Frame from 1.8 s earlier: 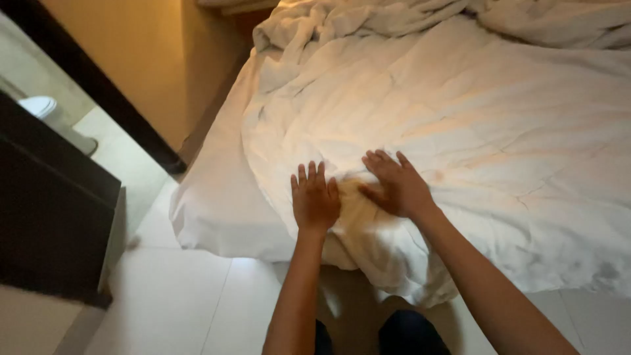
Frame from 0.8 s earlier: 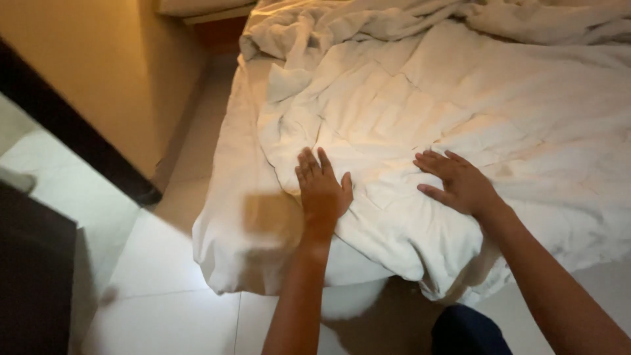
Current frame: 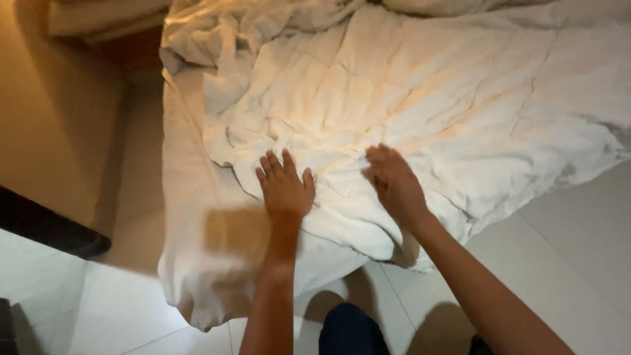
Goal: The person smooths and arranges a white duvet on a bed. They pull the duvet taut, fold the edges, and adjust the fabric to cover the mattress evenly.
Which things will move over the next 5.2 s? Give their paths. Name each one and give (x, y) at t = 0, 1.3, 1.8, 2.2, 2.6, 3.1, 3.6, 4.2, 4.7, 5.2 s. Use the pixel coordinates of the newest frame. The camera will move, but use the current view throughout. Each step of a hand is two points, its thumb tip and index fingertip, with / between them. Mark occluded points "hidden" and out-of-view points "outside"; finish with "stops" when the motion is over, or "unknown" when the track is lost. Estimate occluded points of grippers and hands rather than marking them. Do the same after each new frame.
white duvet: (394, 108) (390, 119) (390, 121) (387, 116) (374, 109) (363, 115) (364, 119) (369, 120) (351, 123) (341, 127)
left hand: (308, 170)/(281, 150) (329, 206)/(310, 185) (307, 198)/(297, 177) (303, 194)/(300, 178) (254, 194)/(255, 181) (228, 193)/(229, 180) (304, 207)/(279, 188) (284, 210)/(278, 193) (253, 219)/(251, 204) (212, 225)/(214, 209)
right hand: (370, 173)/(366, 171) (345, 197)/(341, 182) (322, 192)/(321, 171) (320, 186)/(319, 168) (273, 185)/(274, 167) (244, 185)/(247, 167) (314, 190)/(310, 161) (309, 193)/(304, 181) (283, 201)/(279, 188) (248, 212)/(246, 200)

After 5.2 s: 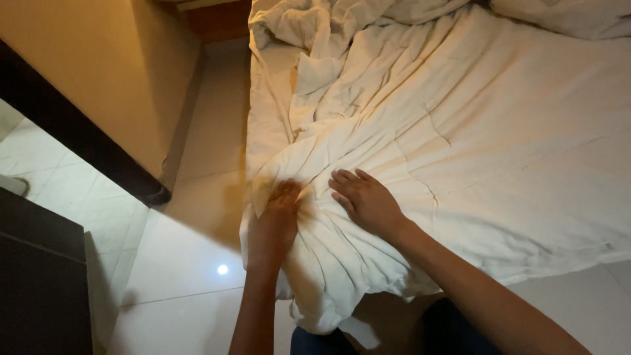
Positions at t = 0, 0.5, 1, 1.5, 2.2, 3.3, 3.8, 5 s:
white duvet: (458, 123) (485, 119) (525, 119) (516, 123) (500, 118) (509, 116) (502, 112) (505, 107)
left hand: (294, 203)/(297, 186) (385, 199)/(367, 172) (435, 185)/(428, 161) (433, 192)/(429, 166) (549, 195)/(550, 170) (574, 188)/(567, 159) (594, 166)/(586, 144) outside/(623, 137)
right hand: (335, 197)/(332, 184) (411, 183)/(407, 166) (477, 176)/(475, 156) (473, 183)/(476, 155) (567, 168)/(565, 152) (612, 167)/(611, 146) (628, 154)/(623, 143) outside

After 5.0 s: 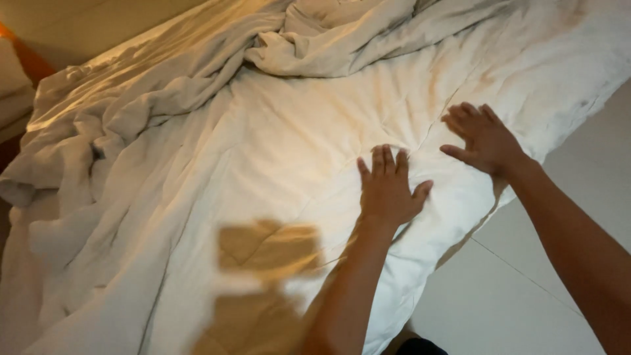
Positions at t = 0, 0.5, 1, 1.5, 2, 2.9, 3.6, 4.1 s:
white duvet: (301, 158) (307, 160) (308, 156) (313, 140) (321, 117) (321, 118) (335, 135) (362, 137)
left hand: (429, 182)/(401, 150) (430, 182)/(435, 161) (433, 188)/(435, 167) (461, 159)/(432, 128) (485, 139)/(459, 112) (488, 143)/(462, 116) (497, 136)/(468, 115) (465, 140)/(456, 124)
right hand: (444, 149)/(446, 117) (458, 141)/(454, 130) (462, 151)/(454, 140) (468, 125)/(456, 113) (484, 112)/(483, 85) (496, 122)/(498, 91) (503, 115)/(500, 95) (487, 111)/(487, 96)

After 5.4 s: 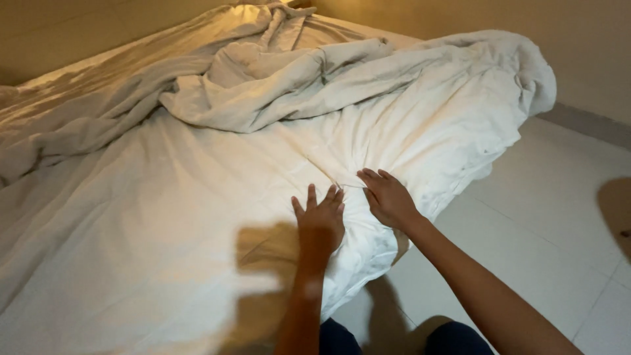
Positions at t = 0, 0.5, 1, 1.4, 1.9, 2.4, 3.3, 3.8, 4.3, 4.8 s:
white duvet: (242, 182) (246, 174) (244, 170) (246, 171) (256, 168) (247, 166) (249, 167) (233, 188) (195, 208) (176, 219)
left hand: (342, 207)/(340, 190) (402, 194)/(383, 162) (396, 179)/(396, 162) (393, 193)/(397, 179) (399, 196)/(398, 174) (412, 177)/(392, 136) (408, 185)/(412, 168) (339, 182)/(318, 164) (214, 255)/(189, 239) (202, 270)/(191, 249)
right hand: (366, 188)/(360, 172) (404, 159)/(397, 144) (421, 147)/(413, 140) (425, 159)/(418, 156) (433, 175)/(425, 168) (420, 141)/(427, 118) (447, 157)/(448, 146) (351, 164)/(347, 149) (223, 236)/(224, 210) (218, 249)/(210, 233)

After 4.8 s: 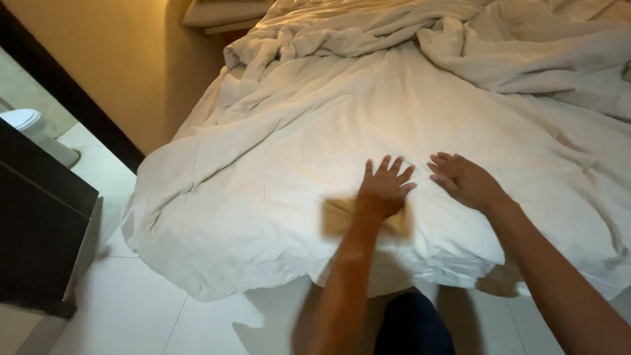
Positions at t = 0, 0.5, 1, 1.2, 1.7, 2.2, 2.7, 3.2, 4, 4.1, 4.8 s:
white duvet: (404, 138) (403, 138) (404, 138) (404, 139) (404, 139) (408, 138) (442, 130) stops
left hand: (413, 186)/(411, 166) (420, 182)/(415, 163) (405, 193)/(405, 177) (404, 200)/(406, 183) (393, 195)/(379, 171) (392, 189)/(371, 165) (433, 136)/(415, 106) (463, 2)/outside outside outside outside
right hand: (434, 179)/(431, 163) (440, 174)/(436, 162) (423, 182)/(418, 171) (423, 187)/(418, 176) (423, 185)/(427, 165) (427, 182)/(433, 161) (461, 113)/(461, 80) outside outside outside outside

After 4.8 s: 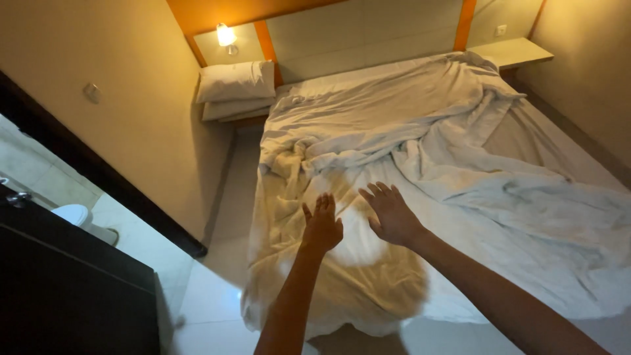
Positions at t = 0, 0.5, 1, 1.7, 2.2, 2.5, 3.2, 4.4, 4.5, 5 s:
left hand: (340, 220)/(328, 194) (295, 209)/(293, 195) (294, 202)/(296, 187) (274, 185)/(272, 154) (259, 182)/(266, 169) (259, 172)/(264, 158) (238, 166)/(241, 144) (250, 154)/(254, 131) (249, 149)/(253, 128) (241, 140)/(247, 119)
right hand: (370, 218)/(362, 188) (332, 201)/(330, 181) (341, 191)/(338, 178) (301, 188)/(304, 156) (303, 172)/(307, 157) (283, 166)/(298, 152) (250, 164)/(259, 145) (263, 151)/(272, 131) (262, 148)/(270, 129) (256, 138)/(265, 120)

